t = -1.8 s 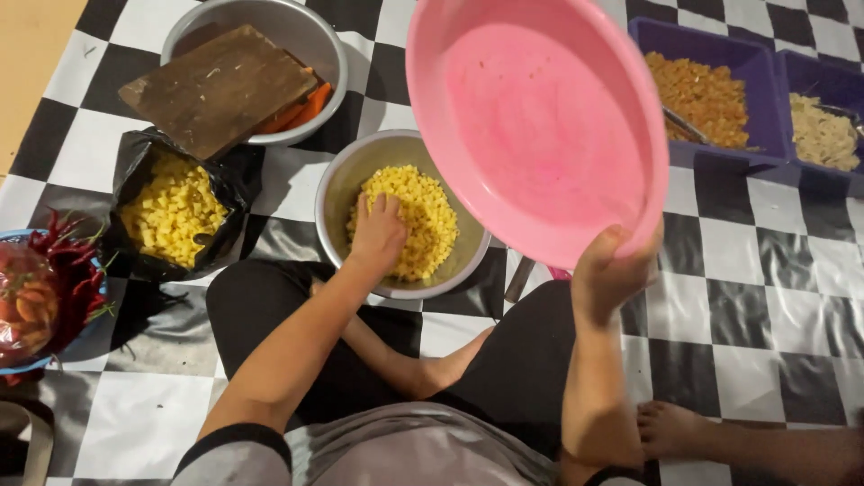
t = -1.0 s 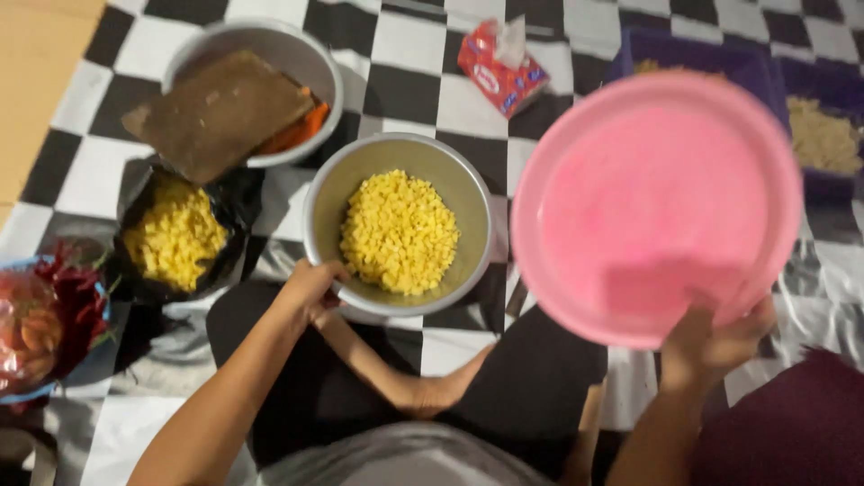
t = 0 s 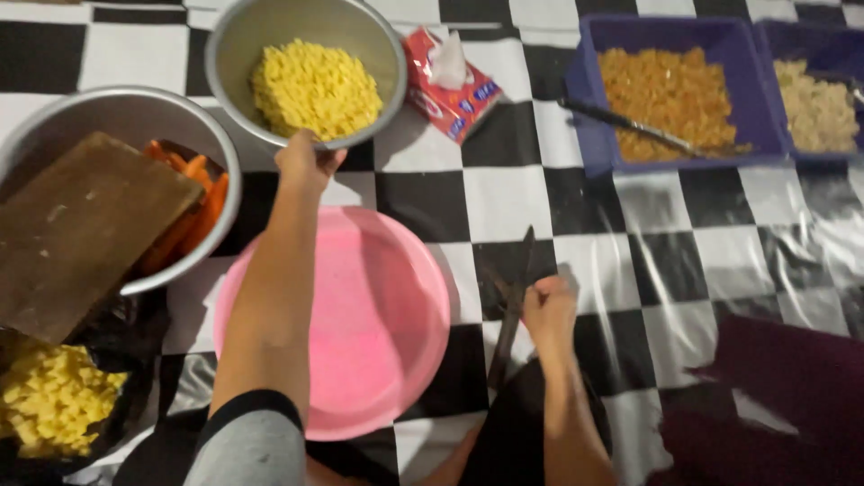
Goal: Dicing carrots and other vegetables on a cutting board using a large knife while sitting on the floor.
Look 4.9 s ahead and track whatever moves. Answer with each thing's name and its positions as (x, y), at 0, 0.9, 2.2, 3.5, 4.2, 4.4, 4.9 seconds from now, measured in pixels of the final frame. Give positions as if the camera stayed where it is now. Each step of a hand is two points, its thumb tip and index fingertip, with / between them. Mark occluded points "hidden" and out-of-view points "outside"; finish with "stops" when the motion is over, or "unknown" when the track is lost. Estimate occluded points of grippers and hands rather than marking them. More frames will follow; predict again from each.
pink plastic basin: (335, 323) (335, 323) (335, 323) (335, 323) (335, 323) (362, 351) (365, 348)
wooden cutting board: (81, 232) (81, 232) (95, 214) (359, 346) (357, 361) stops
large black knife: (513, 305) (514, 282) (409, 303) (467, 259) (474, 280) stops
pink utility knife: (539, 318) (539, 318) (539, 318) (539, 318) (508, 290) (545, 266) (431, 333)
left hand: (313, 132)/(305, 143) (238, 364)/(222, 351) (45, 175)/(47, 180) (306, 325)/(306, 330) (278, 349)/(255, 336) (279, 348)/(257, 337) (283, 343)/(267, 332)
right hand: (533, 286)/(538, 286) (508, 338)/(527, 326) (437, 347)/(448, 317) (481, 301)/(498, 274) (518, 311)/(529, 301) (542, 287)/(550, 273) (444, 347)/(416, 366)

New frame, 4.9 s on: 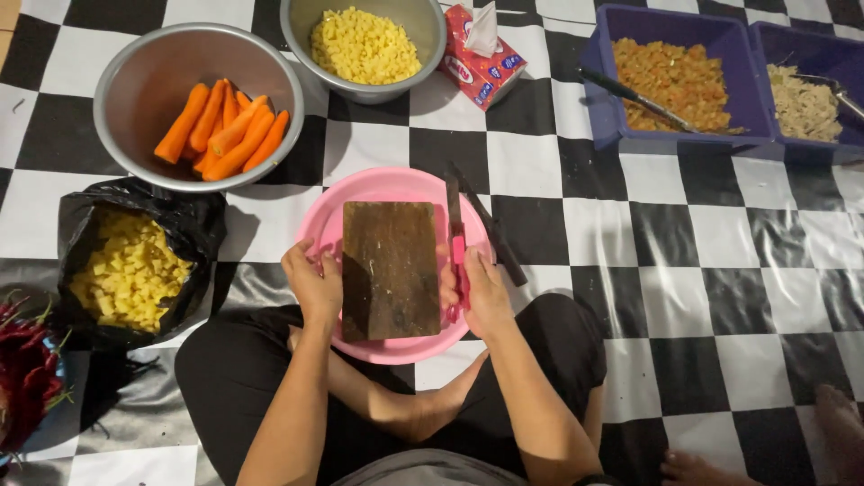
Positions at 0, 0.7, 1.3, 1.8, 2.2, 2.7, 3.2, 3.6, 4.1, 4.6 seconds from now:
pink utility knife: (458, 243) (447, 259) (440, 248) (440, 248) (440, 248) (440, 248) (438, 304) (405, 288) (391, 286) (386, 277)
gray bowl of carrots: (198, 108) (198, 108) (198, 108) (214, 124) (237, 149) stops
peeled carrot: hidden hidden hidden hidden (259, 142) (278, 147) (365, 267) (369, 271) (382, 265) (384, 261)
left hand: (325, 255)/(312, 245) (333, 255)/(320, 246) (349, 265)/(322, 258) (248, 205)/(249, 200) (280, 155)/(270, 145) (279, 151)/(255, 133) (373, 276)/(368, 257) (370, 282)/(363, 275) (376, 279)/(365, 282) (385, 281)/(373, 284)
right hand: (471, 245)/(447, 261) (449, 254)/(442, 280) (431, 265)/(446, 262) (427, 277)/(442, 277) (432, 257)/(447, 254) (438, 268)/(443, 257) (422, 317)/(430, 324) (400, 302)/(413, 307) (402, 305)/(406, 302) (403, 302)/(406, 302)

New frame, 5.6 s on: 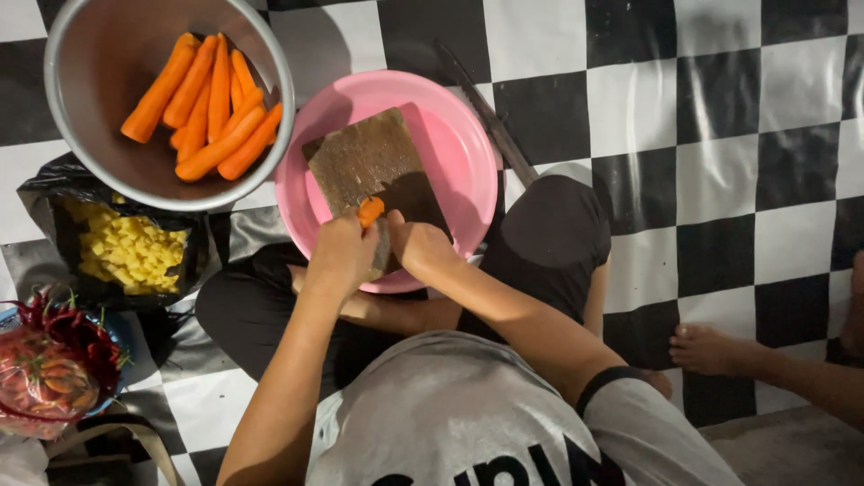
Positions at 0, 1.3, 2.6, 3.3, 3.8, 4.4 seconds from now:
peeled carrot: (369, 211) (365, 214) (367, 209) (361, 208) (363, 206) (350, 224)
left hand: (371, 225)/(364, 226) (376, 240)/(367, 236) (364, 221)/(353, 224) (382, 211)/(358, 225) (381, 210)/(363, 220) (340, 229)/(351, 215)
right hand: (396, 238)/(398, 236) (392, 259)/(392, 256) (393, 245)/(394, 246) (390, 236)/(392, 235) (384, 222)/(400, 240) (402, 234)/(406, 232)

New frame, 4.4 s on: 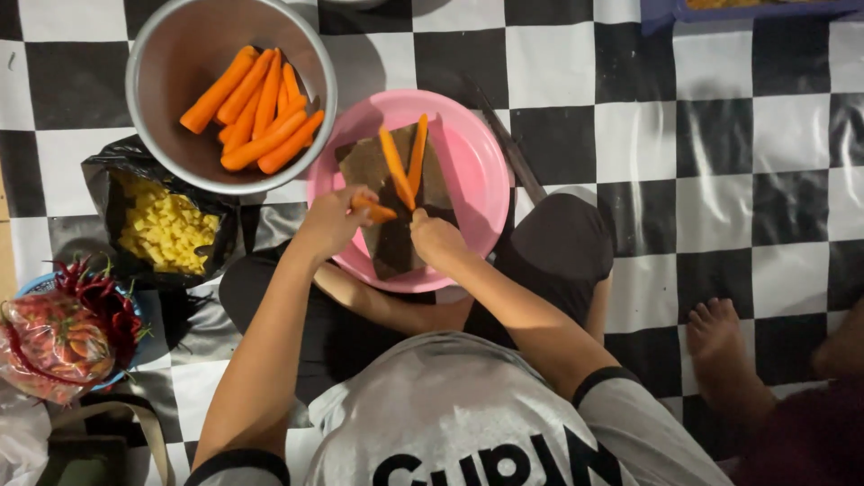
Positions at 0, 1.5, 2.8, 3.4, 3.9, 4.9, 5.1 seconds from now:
pink utility knife: (413, 216) (401, 233) (429, 223) (422, 231) (416, 230) (423, 240) (392, 217)
peeled carrot: (374, 209) (379, 226) (407, 220) (387, 225) (390, 217) (395, 215) (387, 212)
left hand: (365, 212)/(375, 202) (398, 223)/(399, 221) (411, 229)/(403, 211) (376, 216)/(386, 202) (386, 218)/(379, 197) (383, 218)/(378, 208) (377, 215)/(383, 213)
right hand: (418, 228)/(422, 228) (407, 254)/(409, 252) (418, 209)/(424, 221) (412, 209)/(410, 233) (412, 238)/(421, 244) (433, 259)/(430, 260) (403, 236)/(401, 233)

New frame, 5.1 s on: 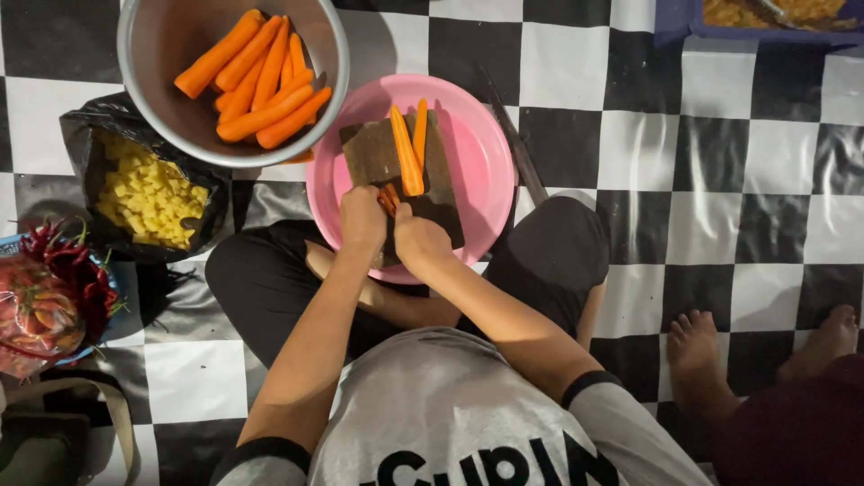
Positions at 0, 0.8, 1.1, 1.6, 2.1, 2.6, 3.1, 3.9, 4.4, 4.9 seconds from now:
pink utility knife: (397, 207) (422, 221) (438, 198) (422, 206) (423, 206) (416, 200) (422, 208) (430, 226) (409, 210) (408, 214)
left hand: (377, 203)/(383, 202) (398, 196)/(375, 200) (400, 201)/(377, 200) (397, 209)/(389, 201) (391, 208)/(389, 203) (389, 205)/(388, 208) (390, 203)/(389, 204) (395, 207)/(390, 202) (383, 207)/(390, 216) (381, 208)/(385, 210)
right hand: (407, 227)/(404, 224) (420, 234)/(428, 236) (441, 216)/(448, 217) (427, 226)/(429, 226) (431, 226)/(432, 226) (420, 216)/(419, 214) (430, 231)/(428, 232) (440, 248)/(437, 249) (417, 230)/(415, 223) (418, 235)/(416, 233)

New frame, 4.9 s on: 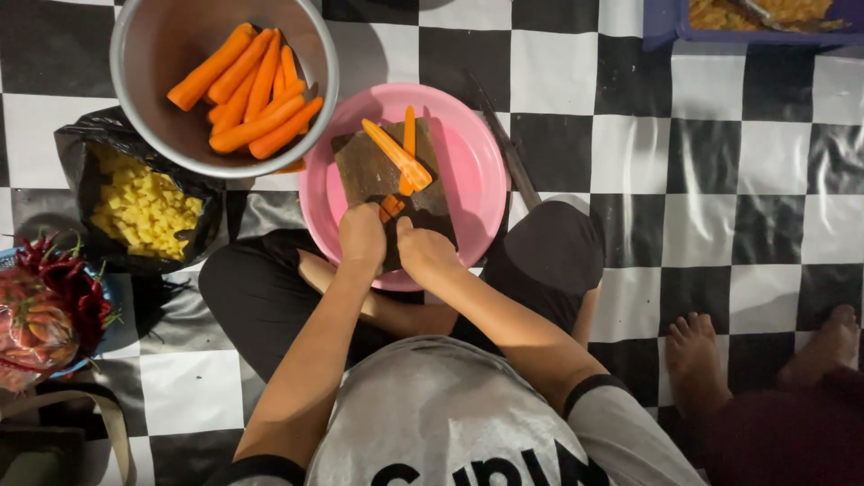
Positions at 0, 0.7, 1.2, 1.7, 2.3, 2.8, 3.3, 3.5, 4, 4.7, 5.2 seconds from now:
pink utility knife: (400, 221) (395, 225) (394, 229) (395, 241) (394, 246) (438, 229) (586, 111) (568, 137) (488, 199) (394, 257) (416, 266)
peeled carrot: (390, 208) (390, 208) (388, 209) (387, 210) (384, 211) (384, 211) (387, 213) (387, 213) (389, 210) (415, 203) (415, 203)
thin carrot strip: (290, 167) (290, 167) (290, 167) (290, 167) (290, 167) (290, 167) (290, 167) (290, 167) (290, 167) (305, 171) (303, 195)
left hand: (374, 216)/(378, 217) (378, 220)/(379, 221) (374, 227)/(373, 224) (367, 230)/(367, 226) (362, 231)/(363, 233) (364, 234)/(361, 231) (356, 237)/(358, 228) (360, 233)/(361, 223) (388, 226)/(367, 193) (279, 191)/(277, 179) (282, 220)/(282, 218)
right hand: (409, 242)/(408, 240) (403, 240)/(402, 237) (402, 247)/(400, 242) (402, 261)/(401, 259) (401, 262)/(402, 262) (425, 221)/(419, 199) (565, 124)/(585, 80) (558, 140)/(567, 111) (482, 205)/(480, 179) (391, 273)/(391, 258) (418, 277)/(419, 264)

